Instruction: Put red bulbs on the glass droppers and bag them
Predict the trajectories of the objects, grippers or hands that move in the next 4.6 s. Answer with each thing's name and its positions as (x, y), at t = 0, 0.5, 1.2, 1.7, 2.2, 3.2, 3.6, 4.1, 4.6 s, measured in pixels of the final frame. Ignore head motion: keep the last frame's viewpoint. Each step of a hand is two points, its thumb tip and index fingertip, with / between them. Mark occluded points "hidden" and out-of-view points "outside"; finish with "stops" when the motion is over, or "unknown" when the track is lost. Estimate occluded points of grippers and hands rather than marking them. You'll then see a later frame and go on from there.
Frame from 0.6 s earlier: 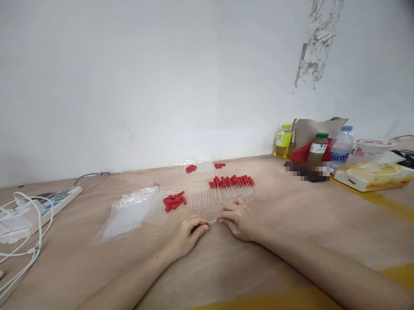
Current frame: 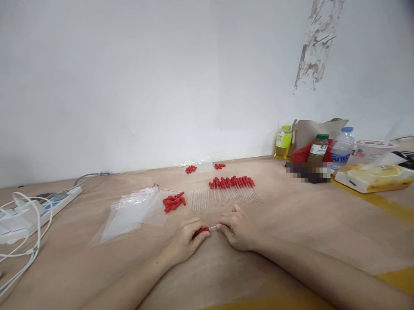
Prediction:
red rubber bulb: (202, 231) (202, 224) (223, 183) hidden hidden hidden hidden hidden hidden
clear glass dropper tube: (215, 227) (212, 223) (226, 191) hidden hidden hidden hidden hidden hidden
red rubber bulb: hidden hidden hidden hidden hidden hidden (198, 212) (199, 213) (201, 221)
clear glass dropper tube: hidden hidden hidden hidden hidden (234, 197) (221, 207) (211, 213) (213, 218)
left hand: (209, 231)/(210, 234) (205, 225)/(209, 223) (204, 231)/(193, 238) (204, 230)/(196, 235) (205, 231)/(199, 235) (185, 183)/(183, 182) (200, 213)/(198, 212) (203, 217)/(205, 214) (206, 223)/(207, 227)
right hand: (219, 225)/(221, 232) (217, 224)/(215, 227) (224, 188)/(226, 194) (211, 193)/(214, 196) (209, 194)/(211, 193) (239, 200)/(236, 201) (227, 209)/(226, 213) (217, 215)/(217, 218) (218, 216)/(217, 221)

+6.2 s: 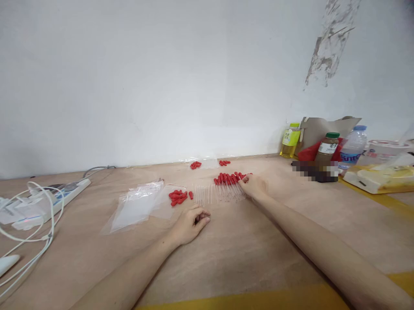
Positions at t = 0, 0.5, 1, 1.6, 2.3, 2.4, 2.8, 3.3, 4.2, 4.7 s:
red rubber bulb: (191, 195) (191, 195) (191, 195) (191, 191) (203, 207) (204, 206) (208, 209) (207, 215) (220, 191) (208, 174)
clear glass dropper tube: hidden hidden hidden (227, 183) (222, 207) (220, 209) (220, 210) (220, 213) (228, 201) (212, 184)
left hand: (209, 218)/(211, 218) (208, 218)/(211, 218) (186, 195)/(188, 193) (192, 192)/(190, 190) (209, 208)/(204, 206) (209, 206)/(205, 204) (211, 209)/(212, 212) (215, 217)/(214, 219) (205, 216)/(205, 211) (205, 217)/(206, 216)
right hand: (242, 181)/(243, 184) (231, 185)/(232, 187) (216, 187)/(218, 190) (229, 186)/(231, 187) (228, 211)/(226, 213) (228, 212)/(226, 214) (227, 214)/(223, 216) (228, 211)/(225, 216) (231, 205)/(231, 209) (214, 183)/(215, 186)

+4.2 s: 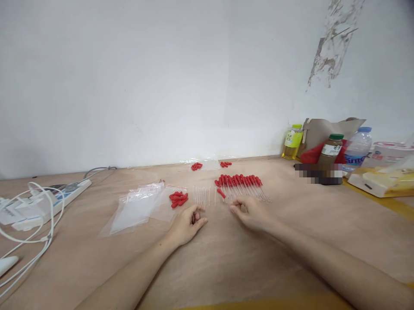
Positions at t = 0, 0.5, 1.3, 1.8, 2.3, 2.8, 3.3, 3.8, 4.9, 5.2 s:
red rubber bulb: (221, 193) (209, 176) (212, 184) stops
clear glass dropper tube: (230, 203) (214, 186) (213, 193) (213, 197) stops
red rubber bulb: hidden hidden hidden hidden hidden hidden (211, 210) (209, 213) (209, 225) (212, 225)
clear glass dropper tube: hidden hidden hidden (225, 187) (236, 190) (236, 192) (224, 209) (223, 212) (222, 223) (221, 223)
left hand: (206, 219)/(206, 213) (206, 220)/(207, 219) (203, 214)/(204, 213) (190, 196)/(185, 195) (189, 193)/(183, 197) (186, 190)/(183, 195) (210, 213)/(209, 216) (212, 216)/(215, 212) (216, 226)/(216, 228) (216, 225)/(219, 226)
right hand: (233, 207)/(233, 212) (215, 184)/(216, 188) (211, 194)/(214, 196) (227, 190)/(231, 192) (244, 195)/(239, 188) (244, 198)/(237, 193) (234, 213)/(230, 214) (231, 216)/(229, 219) (228, 221)/(231, 229) (224, 219)/(228, 229)

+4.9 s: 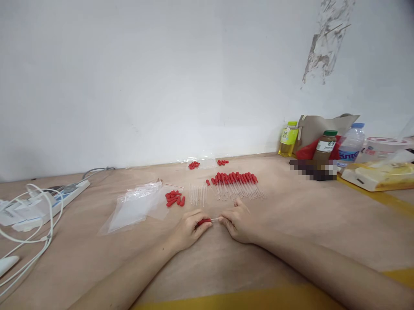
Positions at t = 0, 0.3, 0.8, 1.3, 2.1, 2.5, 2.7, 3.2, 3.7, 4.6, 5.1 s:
red rubber bulb: (204, 221) (207, 222) (218, 195) (212, 180) hidden hidden hidden hidden hidden hidden hidden
clear glass dropper tube: (217, 220) (216, 220) (228, 204) (216, 189) hidden hidden hidden hidden hidden hidden hidden
red rubber bulb: hidden hidden hidden hidden hidden hidden hidden hidden (207, 207) (205, 209) (206, 219)
clear glass dropper tube: hidden hidden hidden hidden hidden hidden hidden (226, 181) (220, 205) (218, 210) (219, 217)
clear plastic bag with a pile of red bulbs: (174, 199) (174, 199) (174, 199) (174, 199) (178, 199) (184, 197) stops
left hand: (211, 222)/(212, 224) (211, 222)/(214, 222) (205, 216)/(207, 206) (205, 219)/(208, 218) (185, 205)/(185, 189) (196, 200)/(192, 189) (195, 201)/(191, 196) (191, 191)/(189, 195) (208, 211)/(208, 206) (210, 212)/(213, 211) (212, 221)/(215, 222)
right hand: (223, 217)/(226, 225) (219, 216)/(223, 225) (230, 206)/(232, 213) (213, 185)/(217, 190) (203, 192)/(207, 192) (207, 193)/(208, 191) (207, 192)/(207, 191) (231, 188)/(228, 189) (227, 211)/(225, 213) (225, 213)/(224, 217) (227, 216)/(228, 222)

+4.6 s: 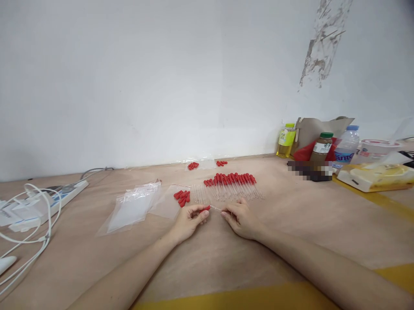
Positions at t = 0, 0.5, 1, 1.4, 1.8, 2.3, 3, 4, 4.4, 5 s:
red rubber bulb: (204, 209) (205, 219) (204, 221) (203, 220) (205, 209) (210, 180) hidden hidden hidden hidden
clear glass dropper tube: (217, 210) (218, 217) (218, 220) (216, 220) (218, 214) (215, 188) hidden hidden hidden hidden
clear glass dropper tube: hidden hidden hidden hidden hidden hidden hidden (220, 208) (221, 209) (221, 199)
left hand: (209, 212)/(212, 211) (211, 220)/(214, 222) (213, 224)/(213, 224) (213, 223)/(213, 222) (202, 212)/(202, 201) (202, 215)/(202, 216) (201, 215)/(202, 216) (198, 208)/(197, 210) (187, 191)/(183, 194) (207, 219)/(208, 212)
right hand: (224, 213)/(222, 217) (226, 216)/(227, 222) (225, 218)/(225, 224) (221, 218)/(224, 225) (225, 215)/(226, 220) (215, 186)/(218, 193) (210, 193)/(211, 195) (224, 215)/(231, 211) (227, 210)/(231, 213) (229, 203)/(225, 199)

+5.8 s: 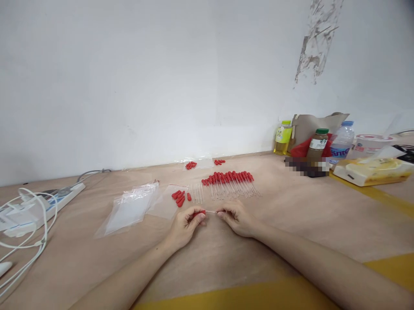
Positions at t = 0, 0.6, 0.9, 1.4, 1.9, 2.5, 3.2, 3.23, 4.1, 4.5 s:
red rubber bulb: (201, 213) (203, 223) (205, 223) (206, 194) (207, 175) hidden hidden hidden hidden hidden
clear glass dropper tube: (213, 212) (216, 220) (214, 222) (244, 190) (210, 184) hidden hidden hidden hidden hidden
red rubber bulb: (189, 197) (189, 197) (189, 197) (189, 197) (189, 197) (189, 197) (189, 197) (189, 197) (198, 216) (203, 215)
clear glass dropper tube: hidden hidden hidden hidden hidden hidden (218, 212) (218, 213) (223, 203) (215, 213)
left hand: (204, 215)/(206, 216) (209, 224)/(210, 225) (208, 224)/(211, 223) (206, 235)/(212, 218) (205, 232)/(212, 216) (205, 232)/(212, 217) (189, 203)/(187, 201) (189, 202)/(187, 200) (204, 219)/(205, 217) (203, 216)/(205, 218)
right hand: (221, 213)/(216, 217) (221, 217)/(222, 223) (217, 220)/(220, 227) (243, 191)/(241, 196) (208, 182)/(211, 183) (204, 189)/(207, 189) (230, 213)/(223, 210) (230, 214)/(222, 210) (231, 205)/(226, 205) (224, 215)/(220, 216)

